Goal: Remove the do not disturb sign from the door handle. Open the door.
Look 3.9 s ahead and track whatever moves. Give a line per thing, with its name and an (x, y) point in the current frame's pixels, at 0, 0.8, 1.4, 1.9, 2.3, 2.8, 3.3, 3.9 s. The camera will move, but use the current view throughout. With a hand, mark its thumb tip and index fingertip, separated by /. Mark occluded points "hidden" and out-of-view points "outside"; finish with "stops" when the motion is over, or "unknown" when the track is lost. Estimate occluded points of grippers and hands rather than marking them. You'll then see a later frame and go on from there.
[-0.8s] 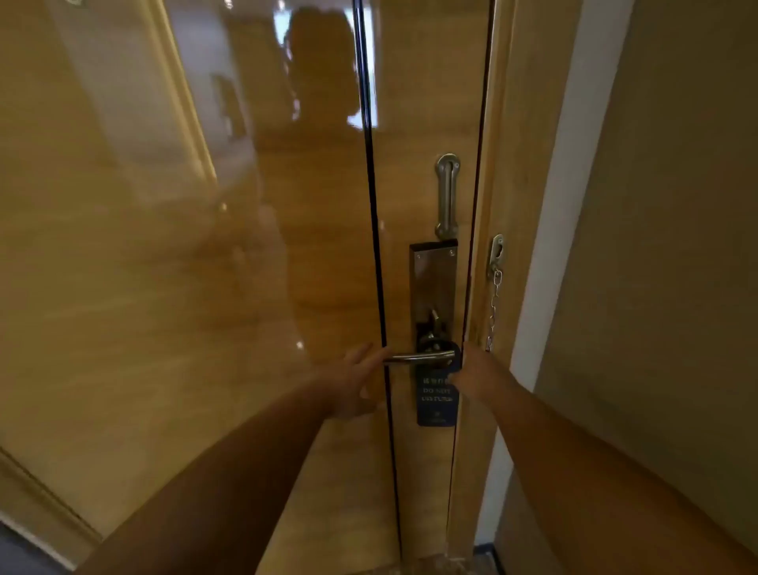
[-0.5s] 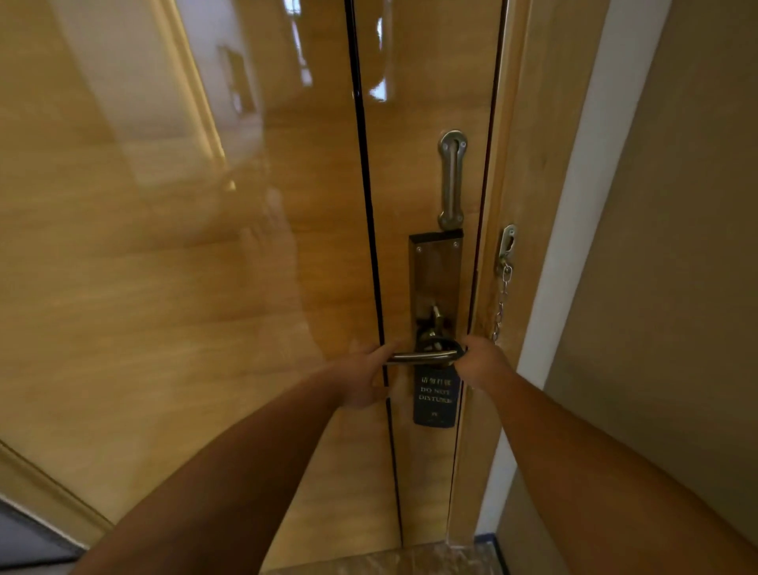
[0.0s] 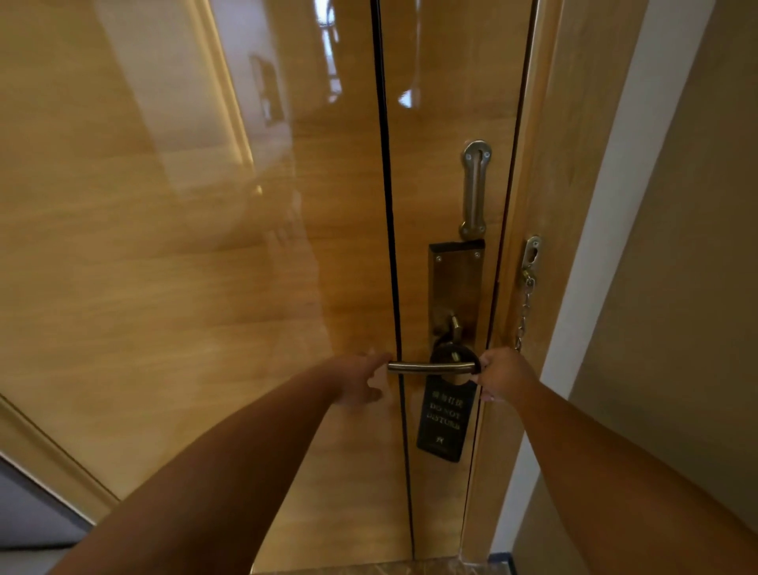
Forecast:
black do not disturb sign: (447, 408) (442, 439) (331, 430) (508, 459) (545, 475) (525, 454) outside hidden
glossy wooden door: (267, 273) (267, 273) (267, 273) (267, 273) (334, 271) (313, 287) (249, 322) (109, 450)
left hand: (381, 393)/(389, 351) (369, 395)/(375, 367) (279, 392)/(279, 368) (451, 364)/(439, 370) (460, 347)/(464, 381) (468, 374)/(462, 419) (480, 521)/(432, 558) outside
right hand: (471, 381)/(471, 374) (447, 378)/(447, 376) (342, 357)/(341, 358) (504, 377)/(504, 382) (549, 394)/(543, 400) (534, 371)/(528, 379) (549, 508)/(543, 513) outside

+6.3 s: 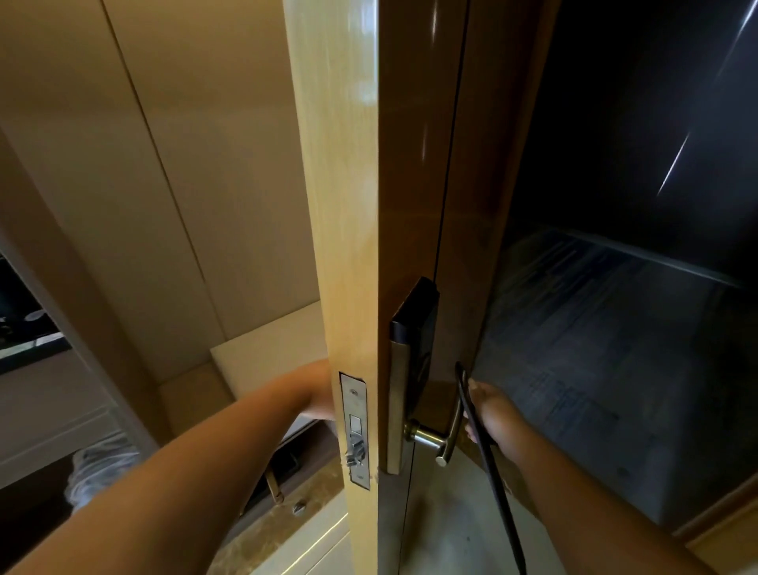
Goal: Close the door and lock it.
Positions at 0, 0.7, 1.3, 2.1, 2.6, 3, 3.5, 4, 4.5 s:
black do not disturb sign: (490, 468) (545, 509) (626, 470) outside outside hidden hidden hidden hidden
glossy wooden door: (397, 261) (464, 288) (608, 316) (669, 243) (725, 217) (750, 223) outside outside outside
left hand: (350, 403)/(358, 384) (420, 450)/(418, 379) (516, 466)/(525, 423) (751, 497)/(668, 472) outside/(755, 437) outside outside outside outside
right hand: (470, 380)/(459, 399) (525, 422)/(510, 433) (673, 459)/(646, 461) outside outside outside outside outside outside

